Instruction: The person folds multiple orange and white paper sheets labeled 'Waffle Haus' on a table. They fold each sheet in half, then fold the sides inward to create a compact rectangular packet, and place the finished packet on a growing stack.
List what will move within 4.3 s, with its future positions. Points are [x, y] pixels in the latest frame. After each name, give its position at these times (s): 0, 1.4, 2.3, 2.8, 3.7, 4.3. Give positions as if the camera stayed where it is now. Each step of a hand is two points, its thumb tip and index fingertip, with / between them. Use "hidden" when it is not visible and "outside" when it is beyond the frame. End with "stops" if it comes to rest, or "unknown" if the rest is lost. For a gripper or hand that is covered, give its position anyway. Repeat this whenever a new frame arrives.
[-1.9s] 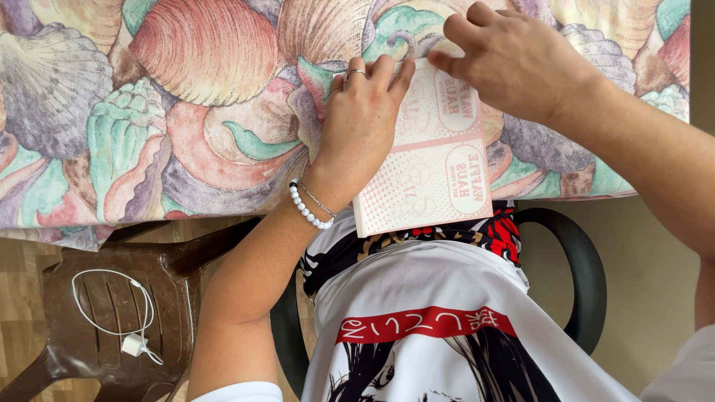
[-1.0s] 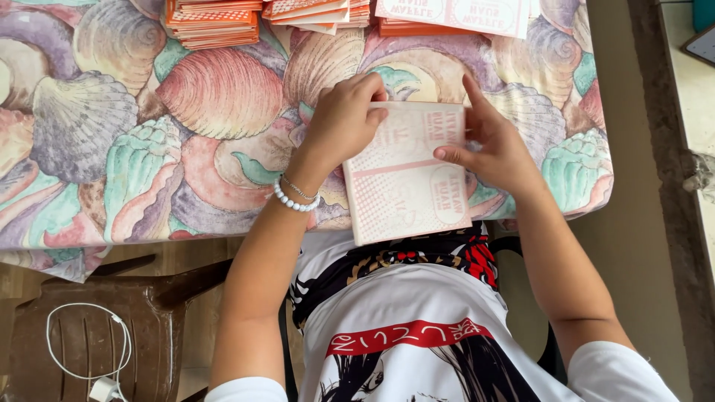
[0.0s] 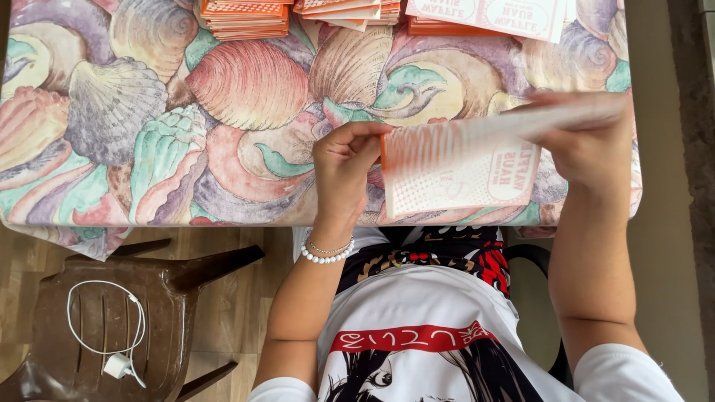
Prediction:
orange and white Waffle Haus paper sheet: [475, 151] [437, 136] [438, 139] stops
left hand: [385, 136]/[388, 130] [381, 174]/[389, 174] [394, 174]/[390, 164] [389, 176]/[399, 137] [365, 145]/[380, 127] [366, 126]/[366, 114]
right hand: [521, 128]/[530, 100] [427, 170]/[426, 171] [424, 169]/[425, 170] [404, 140]/[396, 110] [406, 171]/[393, 172] [404, 169]/[391, 176]

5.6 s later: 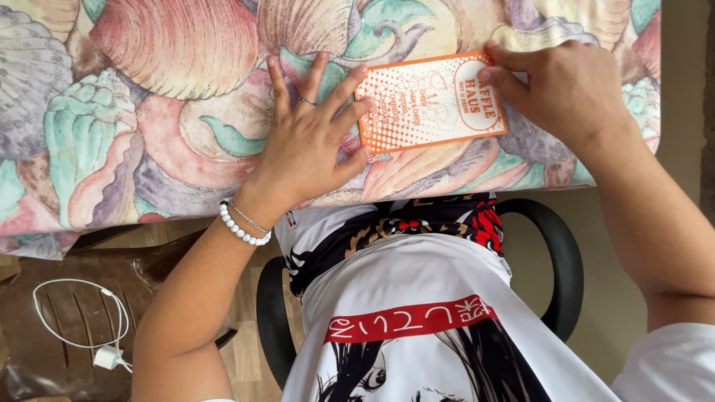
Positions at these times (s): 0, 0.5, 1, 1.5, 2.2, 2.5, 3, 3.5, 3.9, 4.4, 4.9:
orange and white Waffle Haus paper sheet: [431, 103] [424, 104] [428, 105] [423, 113] [427, 72] outside outside outside stops
left hand: [370, 150]/[370, 105] [368, 146]/[397, 107] [378, 153]/[396, 109] [372, 158]/[386, 120] [406, 113]/[396, 49] [301, 49]/outside [330, 134]/[321, 92] [376, 76]/[382, 67] outside outside outside
right hand: [487, 71]/[496, 48] [449, 142]/[435, 134] [440, 144]/[428, 105] [473, 77]/[473, 59] [385, 190]/[401, 130] [379, 93]/[373, 82] outside outside outside outside outside

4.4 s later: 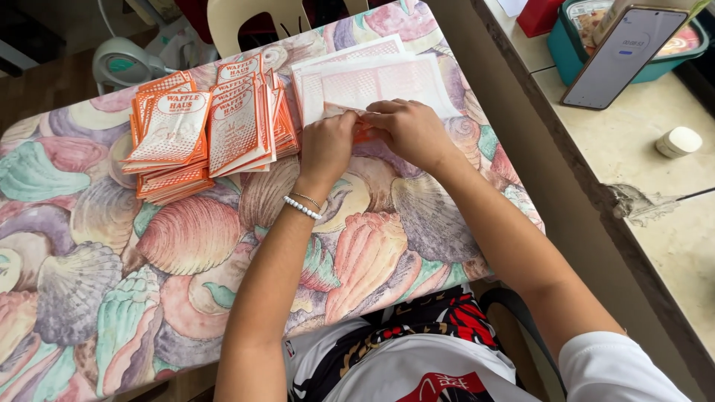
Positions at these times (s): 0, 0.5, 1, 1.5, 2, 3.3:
bunch of unfolded Waffle Haus paper sheets: [374, 89] [379, 90] [380, 96] [383, 65] [292, 252] [214, 335]
left hand: [350, 123]/[355, 124] [360, 125]/[359, 119] [355, 126]/[354, 132] [367, 139]/[360, 111] [310, 211]/[303, 199] [259, 235]/[269, 229]
right hand: [367, 132]/[366, 127] [378, 106]/[375, 106] [375, 128]/[373, 128] [409, 86]/[406, 68] [347, 283]/[333, 262] [369, 206]/[388, 189]

